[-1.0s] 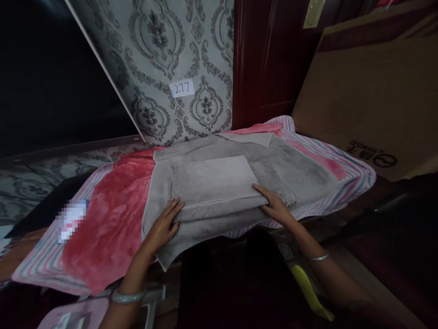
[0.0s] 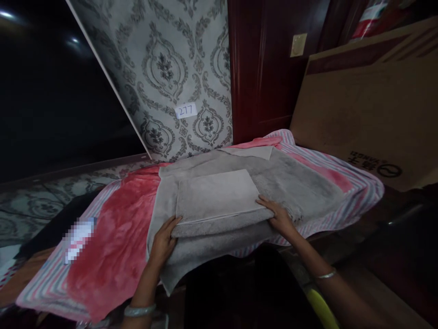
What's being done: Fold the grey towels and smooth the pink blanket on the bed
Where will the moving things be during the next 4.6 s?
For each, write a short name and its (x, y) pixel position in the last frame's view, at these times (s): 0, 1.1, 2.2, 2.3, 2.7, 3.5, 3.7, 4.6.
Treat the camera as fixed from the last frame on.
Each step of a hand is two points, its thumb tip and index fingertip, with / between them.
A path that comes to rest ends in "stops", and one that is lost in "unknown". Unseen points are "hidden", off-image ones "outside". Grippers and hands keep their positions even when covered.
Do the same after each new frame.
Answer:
small folded grey towel: (218, 199) (209, 208) stops
left hand: (169, 239)/(179, 218) (171, 186)/(170, 190) (188, 210)/(183, 200) stops
right hand: (267, 215)/(254, 202) (239, 174)/(238, 177) (193, 212)/(191, 201) (200, 210)/(200, 198) (240, 204)/(240, 192) (203, 190)/(206, 181) (218, 184)/(221, 176) unknown

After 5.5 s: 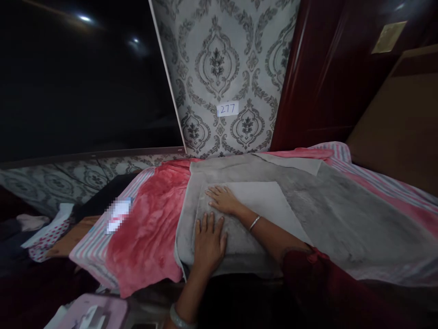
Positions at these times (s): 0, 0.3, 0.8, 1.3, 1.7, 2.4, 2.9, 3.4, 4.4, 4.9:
left hand: (223, 233)/(222, 218) (220, 249)/(225, 231) (210, 241)/(215, 230) (212, 237)/(211, 221) (212, 236)/(211, 221) (225, 193)/(221, 184) (225, 193)/(222, 185) (226, 193)/(222, 185) (235, 221)/(230, 206) (217, 243)/(213, 224)
right hand: (209, 204)/(205, 193) (209, 204)/(206, 193) (211, 208)/(209, 196) (238, 222)/(236, 207) (279, 225)/(277, 211) (234, 196)/(233, 186) (267, 195)/(270, 186) (260, 210)/(261, 193) unknown

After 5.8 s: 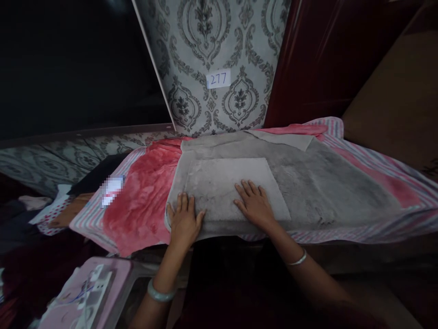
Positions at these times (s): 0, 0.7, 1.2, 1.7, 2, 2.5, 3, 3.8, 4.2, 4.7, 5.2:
left hand: (202, 209)/(193, 197) (215, 184)/(214, 173) (205, 164)/(201, 160) (208, 167)/(207, 161) (209, 167)/(209, 161) (226, 199)/(227, 185) (209, 199)/(207, 185) (207, 197)/(206, 185) (206, 196)/(205, 184) (204, 198)/(203, 187) (196, 213)/(191, 195)

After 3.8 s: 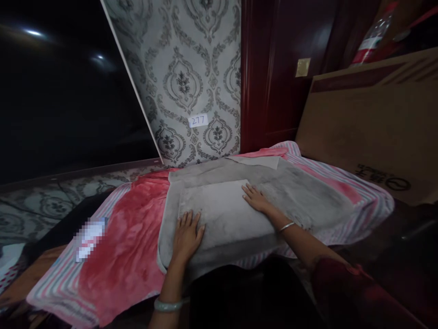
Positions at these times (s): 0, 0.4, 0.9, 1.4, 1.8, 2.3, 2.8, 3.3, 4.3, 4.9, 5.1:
small folded grey towel: (220, 212) (220, 212) (220, 212) (220, 212) (220, 212) (224, 212) (223, 213) (222, 211) (248, 203) (224, 205) (224, 212)
left hand: (202, 226)/(200, 214) (201, 225)/(199, 213) (199, 228)/(197, 216) (192, 246)/(186, 226) (190, 247)/(187, 228) (180, 253)/(188, 232) (178, 255)/(187, 234) (179, 252)/(182, 233) (183, 212)/(181, 213) (187, 194)/(183, 195) (188, 206)/(183, 205)
right hand: (244, 196)/(242, 187) (229, 220)/(226, 206) (261, 234)/(256, 213) (272, 235)/(257, 214) (271, 231)/(259, 216) (273, 225)/(262, 215) (271, 223)/(260, 211) (263, 202)/(256, 198) (312, 161)/(307, 161) (255, 179)/(254, 178) (258, 194)/(257, 188)

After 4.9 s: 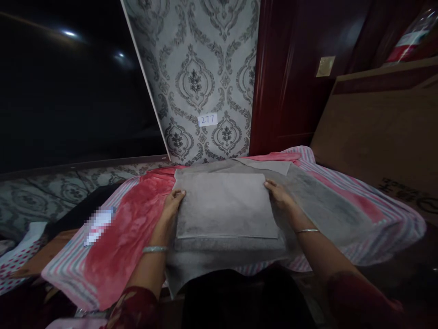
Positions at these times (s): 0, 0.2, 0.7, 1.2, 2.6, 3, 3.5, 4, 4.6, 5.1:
left hand: (189, 194)/(185, 194) (190, 205)/(185, 204) (189, 218)/(185, 207) (204, 214)/(198, 201) (226, 223)/(223, 208) unknown
right hand: (261, 184)/(260, 183) (263, 200)/(263, 193) (261, 207)/(262, 197) (241, 216)/(240, 203) (240, 216)/(239, 204) (259, 222)/(255, 211) (235, 226)/(233, 212) (246, 227)/(247, 213) (247, 228)/(246, 212) (216, 231)/(215, 215)

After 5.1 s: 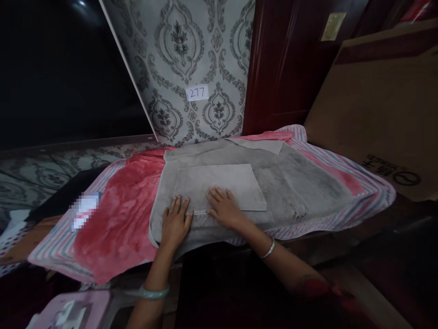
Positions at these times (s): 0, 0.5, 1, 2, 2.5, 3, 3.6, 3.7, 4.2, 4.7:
right hand: (207, 209)/(206, 195) (228, 209)/(229, 194) (226, 186)/(227, 174) (232, 190)/(233, 178) (213, 212)/(211, 196) (212, 210)/(211, 195) (209, 222)/(205, 209) (209, 218)/(206, 208) (192, 219)/(187, 204) (221, 212)/(214, 208)

